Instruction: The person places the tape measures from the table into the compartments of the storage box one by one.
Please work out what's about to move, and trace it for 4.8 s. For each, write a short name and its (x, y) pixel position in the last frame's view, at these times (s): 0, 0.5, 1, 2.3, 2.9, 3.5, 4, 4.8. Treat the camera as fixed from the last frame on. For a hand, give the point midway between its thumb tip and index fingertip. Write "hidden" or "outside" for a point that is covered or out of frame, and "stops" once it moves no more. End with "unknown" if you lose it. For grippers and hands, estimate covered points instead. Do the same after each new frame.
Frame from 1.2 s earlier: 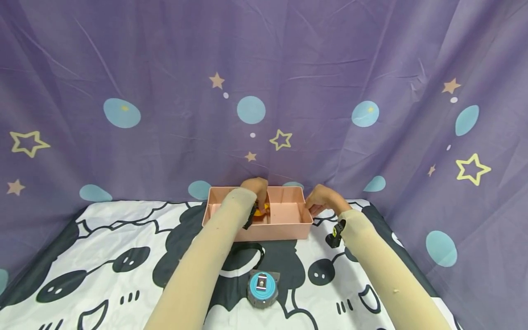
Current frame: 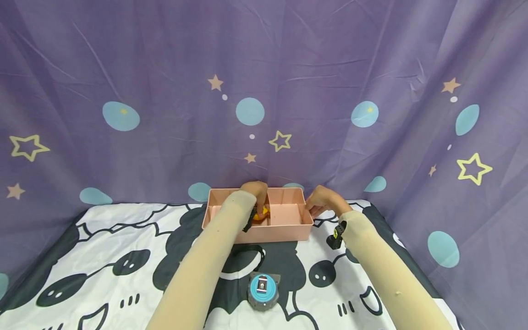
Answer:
left hand: (256, 209) (256, 209) (255, 211) (260, 210) (264, 211) (275, 236) (272, 266) (264, 291)

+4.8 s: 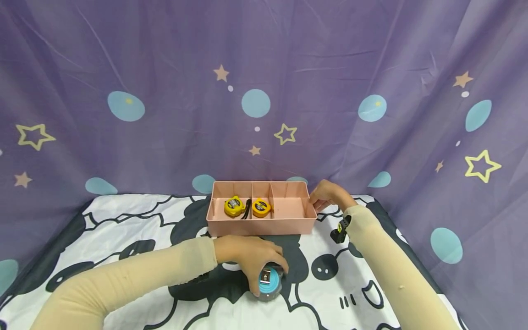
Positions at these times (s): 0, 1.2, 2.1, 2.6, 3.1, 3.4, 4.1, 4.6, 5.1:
blue and gray tape measure: (268, 281) (268, 283) (268, 283) (268, 284) (268, 281) (267, 280) (267, 278) (269, 269) (274, 254)
left hand: (267, 284) (267, 291) (266, 292) (266, 290) (266, 288) (266, 287) (266, 284) (269, 276) (272, 262)

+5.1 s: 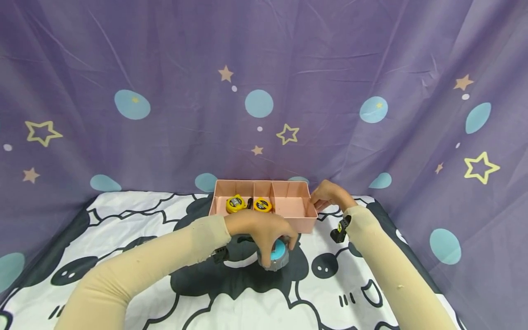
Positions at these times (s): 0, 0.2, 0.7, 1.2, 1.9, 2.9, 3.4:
blue and gray tape measure: (275, 252) (276, 249) (279, 230) (281, 213) (292, 192) (306, 176) (307, 174)
left hand: (273, 259) (275, 255) (277, 236) (280, 219) (291, 197) (305, 180) (306, 178)

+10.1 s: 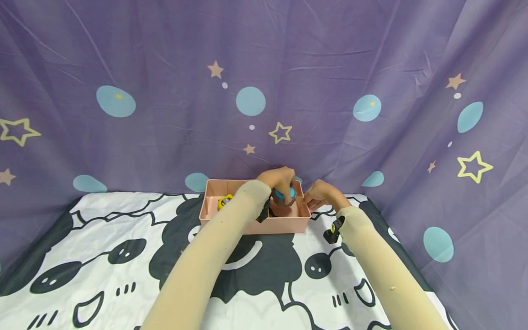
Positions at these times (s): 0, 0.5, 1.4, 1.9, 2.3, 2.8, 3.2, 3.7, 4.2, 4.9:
blue and gray tape measure: (285, 194) (285, 195) (284, 198) (283, 201) (282, 202) (282, 203) (285, 205) (284, 205) (281, 207) (280, 208)
left hand: (285, 195) (284, 197) (283, 200) (282, 202) (283, 203) (284, 203) (283, 204) (283, 201) (277, 202) (277, 204)

